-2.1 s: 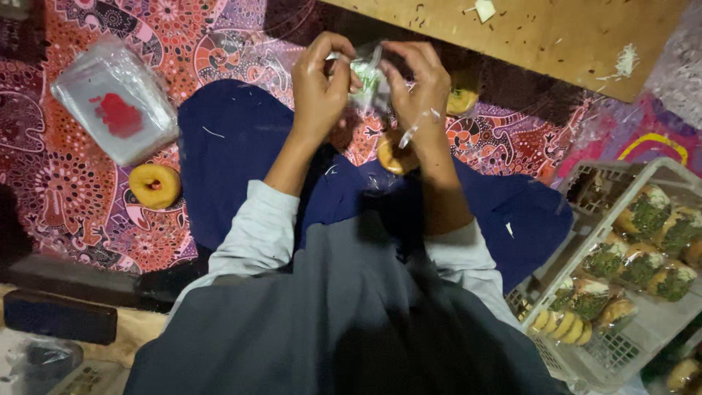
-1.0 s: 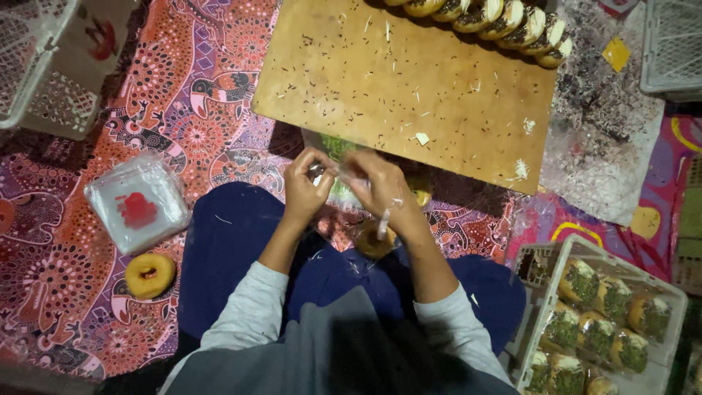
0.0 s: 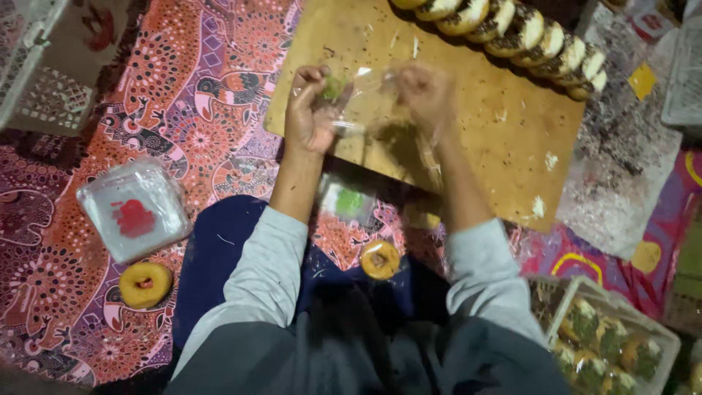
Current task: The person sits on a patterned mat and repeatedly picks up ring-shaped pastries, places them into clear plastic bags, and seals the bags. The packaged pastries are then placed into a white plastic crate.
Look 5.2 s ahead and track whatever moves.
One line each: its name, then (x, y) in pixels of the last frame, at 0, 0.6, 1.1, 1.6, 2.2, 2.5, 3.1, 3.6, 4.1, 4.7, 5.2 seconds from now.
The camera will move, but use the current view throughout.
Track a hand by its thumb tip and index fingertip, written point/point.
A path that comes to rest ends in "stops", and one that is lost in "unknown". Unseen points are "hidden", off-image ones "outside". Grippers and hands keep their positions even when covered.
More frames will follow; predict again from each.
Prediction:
chocolate and cheese ring pastry: (408, 3) (394, 30) (319, 94) (309, 148) (229, 312) (227, 318) (258, 300) (249, 305) (247, 303) (245, 290) (263, 305)
clear plastic bag with green logo: (346, 97) (290, 63) (310, 84) (306, 146) (234, 299) (231, 310) (260, 289) (252, 300) (251, 299) (245, 281) (264, 300)
left hand: (322, 81)/(314, 73) (252, 60)/(272, 49) (304, 97)/(342, 79) (350, 206)/(344, 196) (214, 274)/(225, 267) (216, 273)/(232, 270) (238, 274)/(242, 268) (247, 280)/(249, 272) (239, 280)/(241, 269) (221, 321)/(186, 297) (235, 289)/(243, 285)
right hand: (401, 78)/(389, 76) (391, 54)/(416, 12) (323, 126)/(352, 83) (361, 146)/(346, 124) (238, 293)/(236, 284) (232, 291)/(206, 276) (326, 228)/(324, 204) (252, 264)/(239, 245) (260, 280)/(246, 260) (280, 287)/(278, 252) (271, 262)/(264, 260)

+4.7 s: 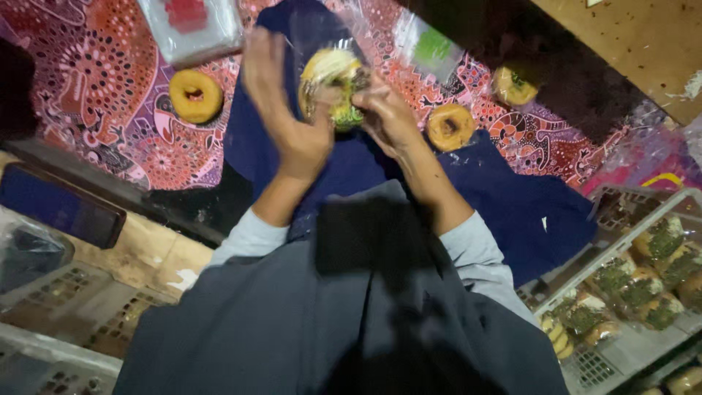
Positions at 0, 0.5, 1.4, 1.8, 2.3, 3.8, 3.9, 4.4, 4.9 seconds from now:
chocolate and cheese ring pastry: (333, 88) (342, 116) (434, 78) (455, 121) (459, 126) stops
clear plastic bag with green logo: (332, 79) (342, 113) (434, 78) (455, 121) (459, 126) stops
clear plastic bag with green logo: hidden hidden hidden (434, 56) (458, 33) outside outside outside outside
left hand: (321, 100)/(279, 63) (312, 90)/(319, 92) (411, 81)/(407, 77) (426, 30)/(429, 31) (458, 5)/outside outside outside outside outside
right hand: (355, 108)/(355, 71) (359, 70)/(346, 68) (452, 65)/(460, 56) (480, 100)/(493, 87) (474, 32)/(470, 25) outside outside outside outside

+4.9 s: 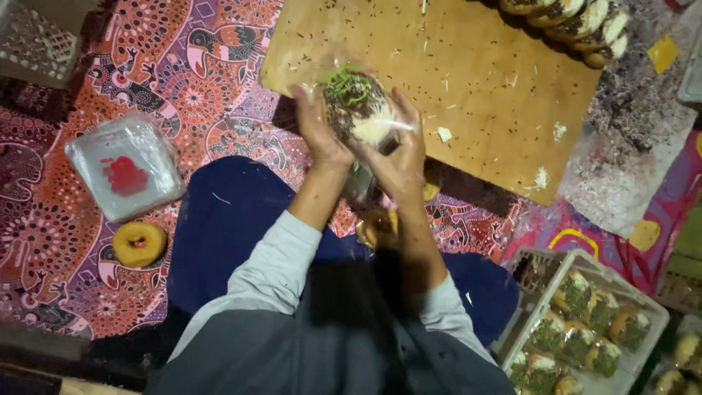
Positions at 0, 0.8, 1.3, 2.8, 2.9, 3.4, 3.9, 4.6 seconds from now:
ring pastry in clear bag: (364, 244) (364, 244) (364, 244) (364, 244) (364, 244) hidden hidden (412, 265)
chocolate and cheese ring pastry: (378, 227) (378, 227) (378, 227) (378, 227) (378, 227) (378, 227) (384, 233) (396, 244)
chocolate and cheese ring pastry: (358, 106) (275, 273) (159, 357) (206, 306) (218, 284) (317, 262) (388, 242) (449, 278)
clear plastic bag with green logo: (378, 227) (378, 227) (378, 227) (378, 227) (378, 227) (378, 227) (384, 233) (396, 244)
clear plastic bag with green logo: (353, 95) (272, 271) (159, 347) (206, 306) (218, 284) (317, 262) (388, 242) (449, 278)
left hand: (289, 86)/(348, 62) (322, 248)/(327, 236) (190, 264)/(191, 251) (203, 260)/(196, 282) (212, 263)/(208, 281) (300, 256)/(296, 262) (380, 227)/(378, 227) (402, 262)/(395, 222)
right hand: (356, 139)/(387, 87) (320, 221)/(329, 176) (209, 285)/(209, 278) (277, 243)/(288, 255) (275, 248)/(288, 258) (339, 225)/(342, 215) (398, 223)/(408, 210) (458, 254)/(460, 243)

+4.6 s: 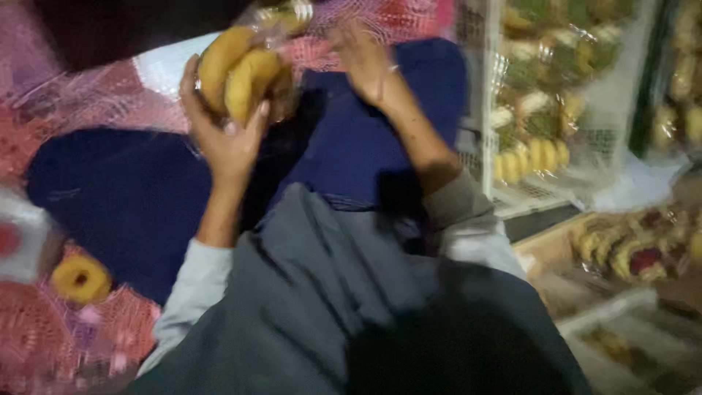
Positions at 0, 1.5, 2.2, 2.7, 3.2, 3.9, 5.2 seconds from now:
ring pastry in clear bag: (280, 92) (509, 154) (509, 154) (509, 154) (509, 154) (509, 154) hidden
chocolate and cheese ring pastry: (252, 84) (542, 142) (542, 142) (542, 142) (542, 142) (542, 142) hidden
chocolate and cheese ring pastry: (223, 68) (292, 87) (478, 90) (574, 149) (568, 139) (568, 139) hidden
clear plastic bag with green logo: (252, 84) (542, 142) (542, 142) (542, 142) (542, 142) (542, 142) hidden
clear plastic bag with green logo: (223, 68) (292, 87) (478, 90) (574, 149) (568, 139) (568, 139) hidden
clear plastic bag with green logo: hidden hidden hidden hidden hidden (165, 42) outside
left hand: (264, 98)/(198, 60) (248, 95)/(257, 74) (395, 77)/(434, 96) (328, 98)/(331, 103) (169, 31)/(164, 32) (118, 17)/outside outside
right hand: (343, 38)/(342, 23) (585, 108)/(580, 111) (410, 130)/(433, 59) (570, 142)/(572, 145) (421, 91)/(435, 59) (163, 18)/outside outside

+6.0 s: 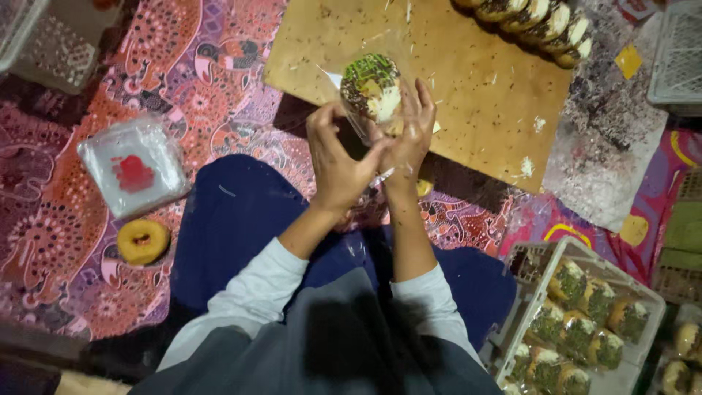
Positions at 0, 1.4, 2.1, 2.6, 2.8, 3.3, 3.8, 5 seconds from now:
chocolate and cheese ring pastry: (371, 88) (249, 217) (237, 214) (336, 213) (386, 214) hidden hidden (396, 225)
clear plastic bag with green logo: (369, 82) (249, 217) (237, 212) (336, 213) (386, 214) hidden hidden (396, 225)
clear plastic bag with green logo: hidden hidden hidden hidden hidden (351, 179) (347, 166) (336, 58)
left hand: (380, 142)/(347, 111) (216, 238)/(219, 229) (198, 233)/(201, 242) (311, 210)/(306, 212) (346, 165)/(344, 165) (342, 166)/(342, 165) (336, 142)/(328, 115) (303, 47)/(322, 38)
right hand: (370, 116)/(403, 83) (275, 240)/(271, 211) (268, 203)/(272, 213) (346, 205)/(356, 193) (401, 197)/(398, 193) (377, 154)/(388, 172) (359, 158)/(363, 145) (459, 28)/outside

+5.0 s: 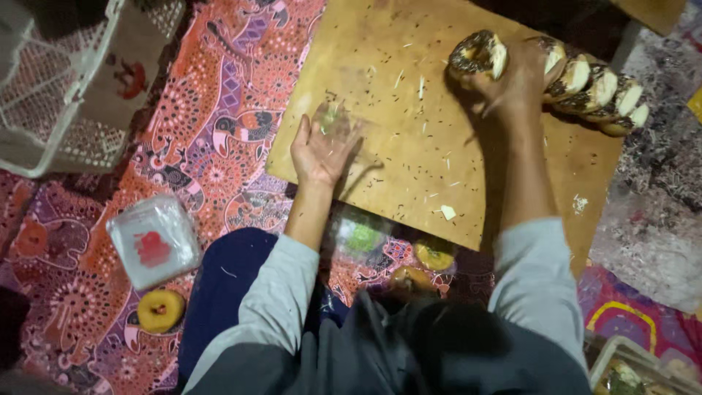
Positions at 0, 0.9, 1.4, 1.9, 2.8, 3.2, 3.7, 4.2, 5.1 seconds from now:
chocolate and cheese ring pastry: (478, 58) (319, 207) outside (247, 356) outside outside (207, 394) (246, 343) hidden
clear plastic bag with green logo: (335, 126) (329, 171) (247, 334) (274, 313) (240, 355) (218, 341) (249, 338) (268, 311) hidden
left hand: (301, 119)/(320, 109) (350, 228)/(331, 215) (219, 321)/(219, 312) (256, 316)/(233, 294) (227, 326)/(233, 318) (203, 345)/(212, 332) (211, 325)/(228, 319) (246, 329)/(245, 338) (367, 250)/(362, 231)
right hand: (461, 88)/(497, 44) (336, 200)/(361, 162) (257, 323)/(260, 308) (279, 298)/(294, 266) (225, 343)/(200, 332) (302, 305)/(298, 277) (274, 308)/(267, 303) (299, 308)/(311, 307) (382, 241)/(382, 234)

